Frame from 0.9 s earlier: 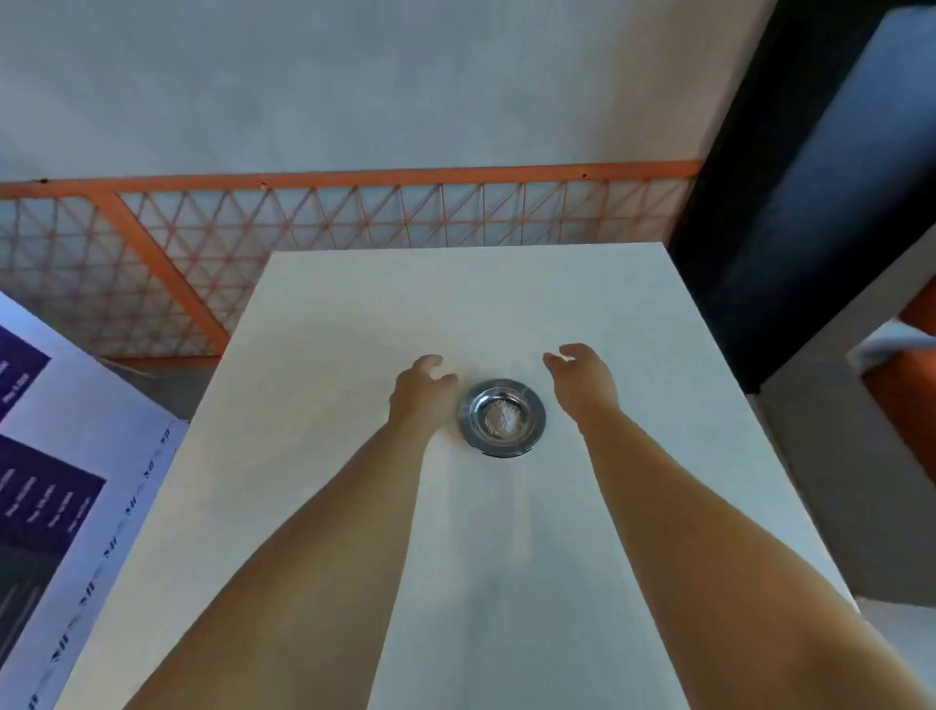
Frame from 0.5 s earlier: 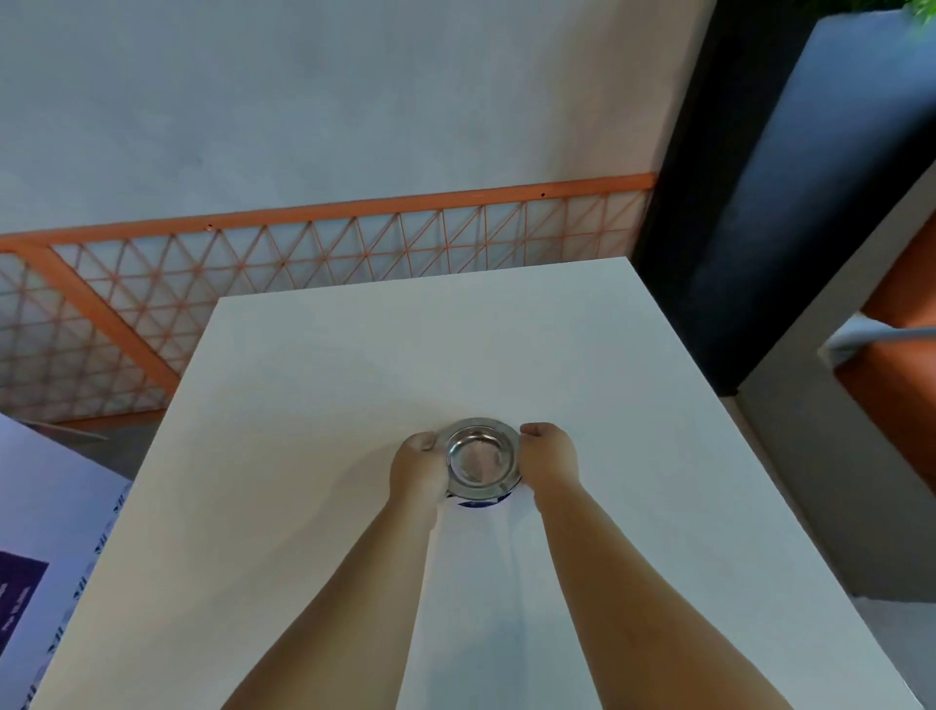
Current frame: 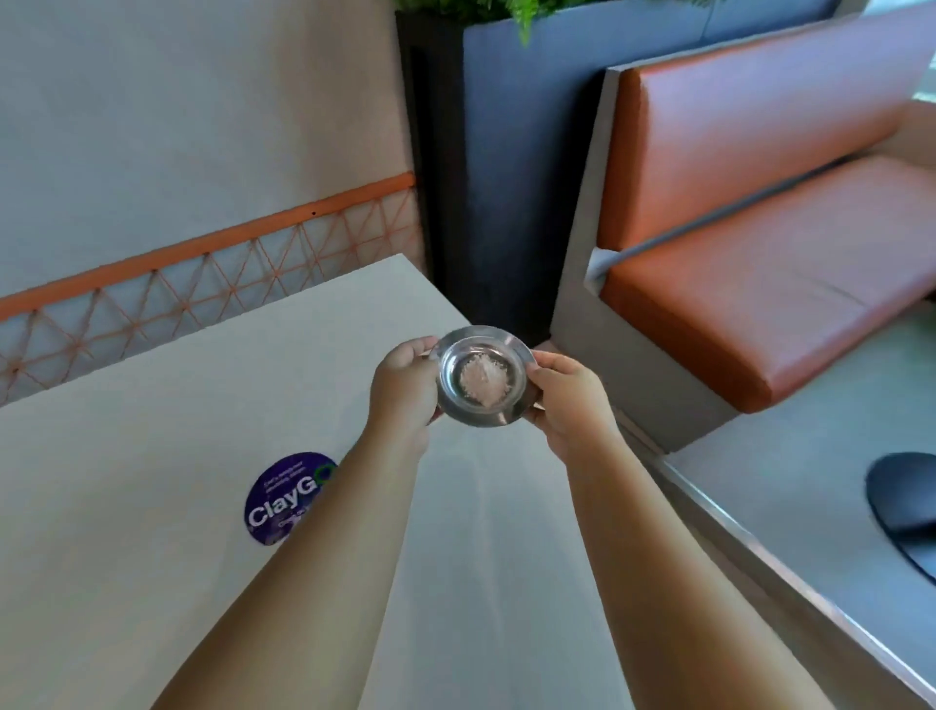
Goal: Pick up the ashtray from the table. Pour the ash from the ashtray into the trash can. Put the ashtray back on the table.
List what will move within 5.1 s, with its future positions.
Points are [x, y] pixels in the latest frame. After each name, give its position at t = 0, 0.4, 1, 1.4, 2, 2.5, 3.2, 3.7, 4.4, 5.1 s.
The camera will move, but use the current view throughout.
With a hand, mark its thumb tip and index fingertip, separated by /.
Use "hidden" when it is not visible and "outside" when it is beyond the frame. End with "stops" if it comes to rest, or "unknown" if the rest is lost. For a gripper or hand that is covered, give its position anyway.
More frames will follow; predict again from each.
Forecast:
round metal ashtray: [484, 376] [809, 450] [751, 588] [711, 604] [686, 611] [687, 608] [691, 609] [693, 607] [720, 611] [766, 503]
white trash can swing lid: hidden [660, 569] [660, 569] [657, 550] [651, 548] [651, 547] [652, 547] [652, 546] [655, 553] [707, 558]
left hand: [442, 353]/[442, 338] [755, 413]/[754, 399] [673, 546]/[650, 524] [655, 571]/[633, 522] [645, 573]/[647, 522] [645, 570]/[646, 522] [646, 568]/[646, 522] [648, 568]/[646, 521] [650, 577]/[640, 517] [725, 488]/[730, 483]
right hand: [531, 369]/[513, 362] [845, 457]/[836, 445] [779, 590]/[768, 581] [733, 597]/[724, 591] [690, 586]/[691, 591] [684, 579]/[686, 583] [686, 580]/[690, 585] [688, 576]/[691, 581] [734, 591]/[733, 593] [785, 490]/[779, 485]

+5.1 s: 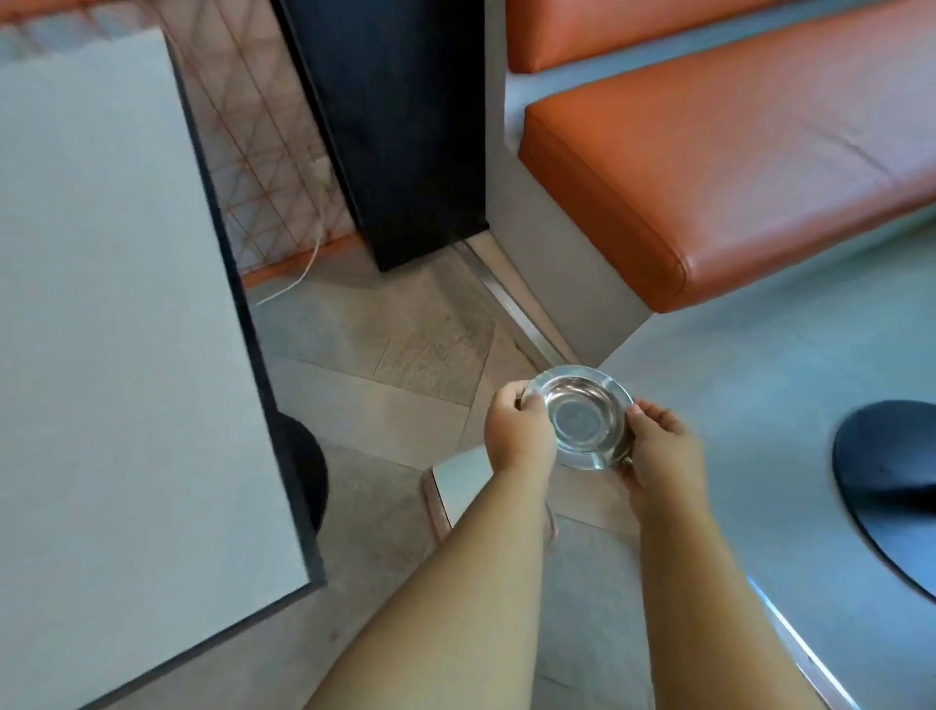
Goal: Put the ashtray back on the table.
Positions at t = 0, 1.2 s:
round metal ashtray: [578, 417] outside
left hand: [529, 392]/[540, 385] outside
right hand: [628, 407]/[624, 399] outside

